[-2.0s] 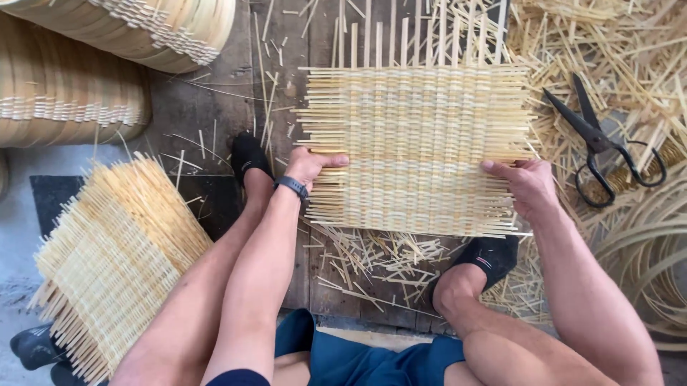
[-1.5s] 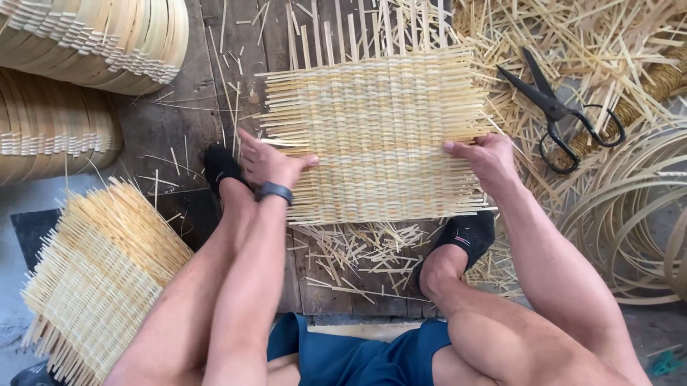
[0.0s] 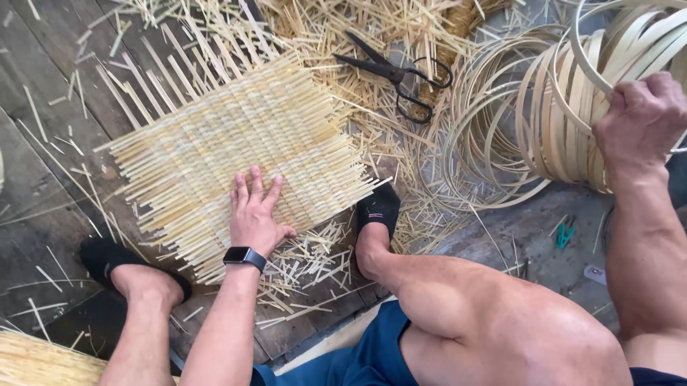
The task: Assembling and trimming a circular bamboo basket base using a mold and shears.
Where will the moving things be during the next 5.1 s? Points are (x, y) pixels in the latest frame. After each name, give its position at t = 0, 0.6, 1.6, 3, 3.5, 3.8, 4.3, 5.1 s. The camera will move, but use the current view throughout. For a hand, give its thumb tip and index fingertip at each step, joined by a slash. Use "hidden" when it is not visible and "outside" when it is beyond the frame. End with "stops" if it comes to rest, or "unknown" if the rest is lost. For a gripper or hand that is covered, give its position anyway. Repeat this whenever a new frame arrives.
woven bamboo mat (basket base): (245, 163) (235, 178) (235, 178) (235, 178) (235, 178) (241, 151) (238, 161) (245, 161)
thin bamboo hoop: (639, 38) (230, 84) (229, 149) (259, 163) (254, 173) (253, 159) (248, 165) (253, 167)
left hand: (294, 232)/(280, 174) (76, 147)/(116, 118) (126, 194)/(143, 190) (201, 207)/(192, 204) (187, 183)/(174, 178) (206, 98)/(201, 89) (206, 100)/(206, 99) (216, 94)/(212, 110)
right hand: (621, 113)/(614, 109) (332, 8)/(327, 15) (294, 96)/(289, 85) (310, 121)/(314, 114) (293, 147)/(293, 113) (260, 245)/(234, 196) (244, 127)/(220, 108) (256, 85)/(282, 114)

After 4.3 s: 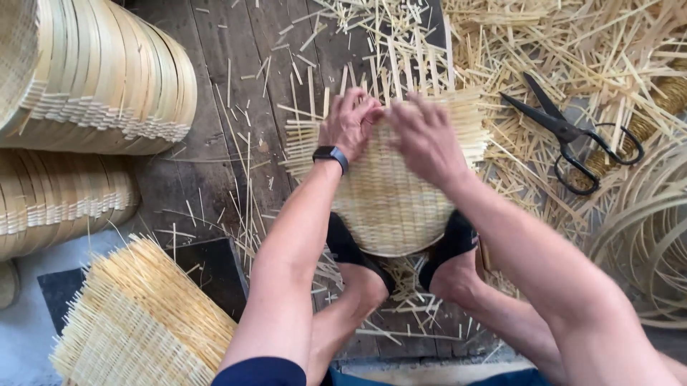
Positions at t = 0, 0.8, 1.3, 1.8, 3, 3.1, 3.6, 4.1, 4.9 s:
woven bamboo mat (basket base): (389, 180) (389, 176) (394, 179) (394, 180) (373, 166) (370, 174) (394, 180) (388, 184) (386, 187)
thin bamboo hoop: (389, 180) (388, 179) (393, 180) (392, 180) (372, 161) (367, 167) (392, 179) (387, 184) (384, 185)
large black shears: (567, 132) (567, 132) (567, 132) (567, 132) (567, 132) (567, 132) (567, 132) (567, 132) (549, 144)
left hand: (379, 110)/(377, 106) (383, 100)/(373, 112) (381, 99)/(369, 112) (380, 102)/(368, 116) (300, 151)/(305, 149) (293, 152)/(305, 150) (287, 168)/(308, 161) (419, 168)/(360, 154) (411, 200)/(365, 145)
right hand: (401, 145)/(390, 123) (429, 108)/(437, 140) (432, 100)/(445, 122) (427, 100)/(432, 125) (451, 161)/(456, 160) (431, 160)/(438, 164) (489, 154)/(468, 162) (550, 175)/(593, 138) (561, 197)/(587, 158)

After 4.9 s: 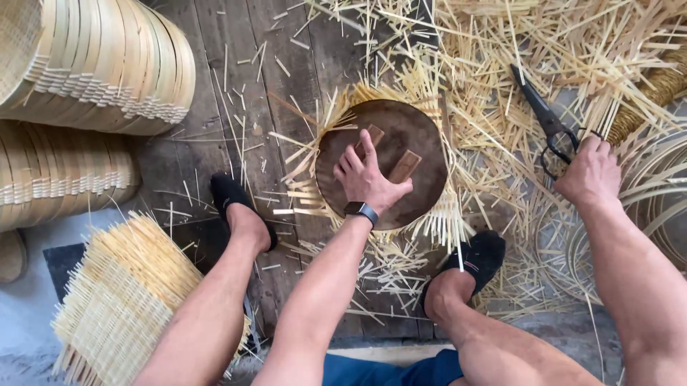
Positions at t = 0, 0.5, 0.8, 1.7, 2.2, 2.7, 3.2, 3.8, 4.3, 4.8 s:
woven bamboo mat (basket base): (381, 166) (386, 167) (386, 170) (392, 179) (396, 186) (390, 181) stops
thin bamboo hoop: (381, 166) (386, 167) (386, 170) (394, 179) (397, 187) (390, 181) stops
round dark wooden mold: (382, 164) (386, 166) (386, 168) (395, 178) (397, 185) (390, 180) stops
large black shears: (551, 125) (529, 184) (480, 156) (478, 140) (471, 136) (462, 140) (449, 138) (455, 138) (452, 144) (458, 138)
left hand: (409, 182)/(362, 126) (415, 184)/(364, 131) (414, 185)/(363, 133) (411, 209)/(388, 139) (394, 223)/(408, 149) (416, 153)/(349, 164) (423, 175)/(358, 152) (417, 205)/(379, 148) (404, 213)/(401, 155) (392, 215)/(416, 172)
right hand: (567, 183)/(596, 142) (513, 211)/(530, 200) (481, 173)/(522, 157) (487, 162)/(517, 145) (485, 152)/(509, 128) (482, 156)/(504, 140) (471, 159)/(496, 131) (474, 151)/(494, 131) (485, 160)/(496, 141) (481, 157)/(496, 135)

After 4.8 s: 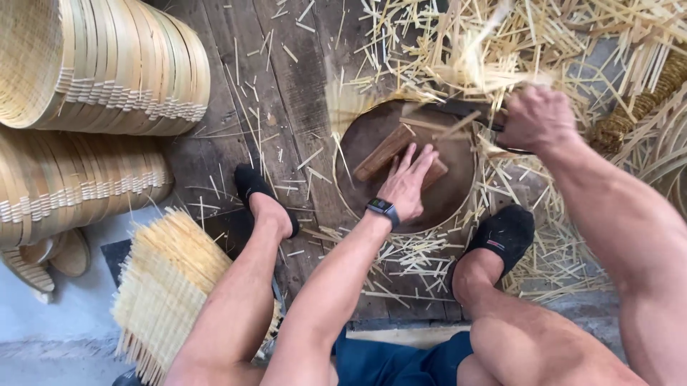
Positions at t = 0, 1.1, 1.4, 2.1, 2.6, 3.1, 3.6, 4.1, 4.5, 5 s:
large black shears: (478, 112) (492, 111) (481, 114) (504, 110) (495, 112) (569, 95) (672, 73) stops
left hand: (412, 199)/(434, 152) (412, 214)/(418, 182) (450, 156)/(382, 141) (432, 188)/(392, 132) (420, 198)/(401, 134) (426, 176)/(414, 137) (459, 122)/(449, 111) (408, 96)/(402, 89) (363, 133)/(355, 129) (349, 185)/(355, 193)
right hand: (508, 130)/(525, 105) (528, 131)/(545, 125) (499, 133)/(528, 102) (524, 121)/(548, 125) (528, 114)/(547, 117) unknown

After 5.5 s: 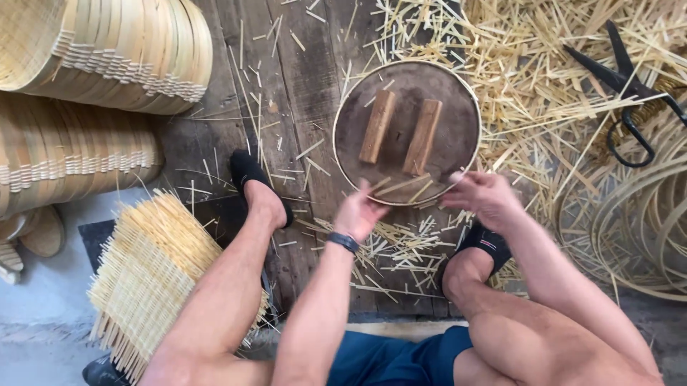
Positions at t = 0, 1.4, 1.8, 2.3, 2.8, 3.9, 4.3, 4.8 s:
woven bamboo mat (basket base): (407, 134) (425, 62) (425, 77) (321, 87) (387, 121) outside outside outside
thin bamboo hoop: (407, 134) (425, 62) (425, 70) (321, 87) (387, 121) outside outside outside
round dark wooden mold: (407, 134) (425, 90) (433, 125) (420, 126) hidden (408, 111) stops
left hand: (362, 181)/(373, 181) (394, 77)/(391, 56) (393, 82)/(383, 49) (223, 30)/(225, 84) (328, 51)/(327, 70) (89, 63)/(111, 41) (28, 66)/(14, 35) (44, 72)/(33, 39)
right hand: (461, 172)/(458, 175) (411, 110)/(407, 91) (446, 145)/(433, 125) (446, 176)/(436, 165) (472, 209)/(462, 201) (482, 197)/(477, 193) (491, 196)/(484, 193) (493, 196)/(485, 193)

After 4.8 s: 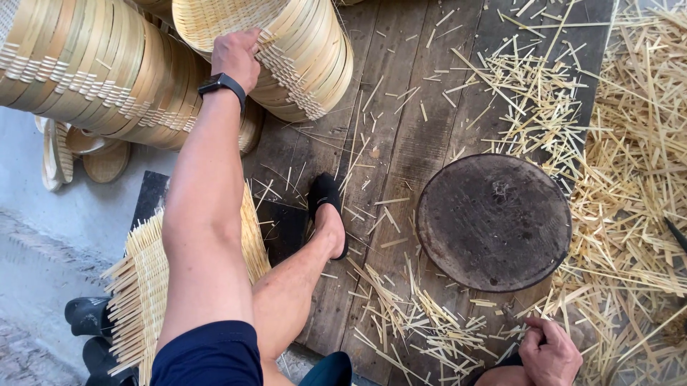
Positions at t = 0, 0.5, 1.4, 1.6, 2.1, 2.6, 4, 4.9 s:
woven bamboo mat (basket base): (231, 13) (238, 13) outside stops
thin bamboo hoop: (231, 13) (238, 13) outside outside outside outside outside hidden
square woven bamboo mat: (177, 277) (177, 277) (177, 277) (201, 240) (213, 239) (215, 248) (502, 228) (510, 233)
left hand: (246, 52)/(258, 30) (250, 57)/(263, 31) (305, 189)/(281, 158) (313, 188)/(294, 158) (322, 211)/(312, 181) (328, 218)/(326, 191) (396, 264)/(433, 248) (421, 212)/(390, 188)
right hand: (537, 329)/(529, 323) (537, 330)/(529, 322) (538, 328)/(532, 321) (540, 328)/(534, 321) (544, 326)/(537, 320) (540, 325)/(535, 319) (629, 296)/(579, 278) (562, 266)/(571, 255)

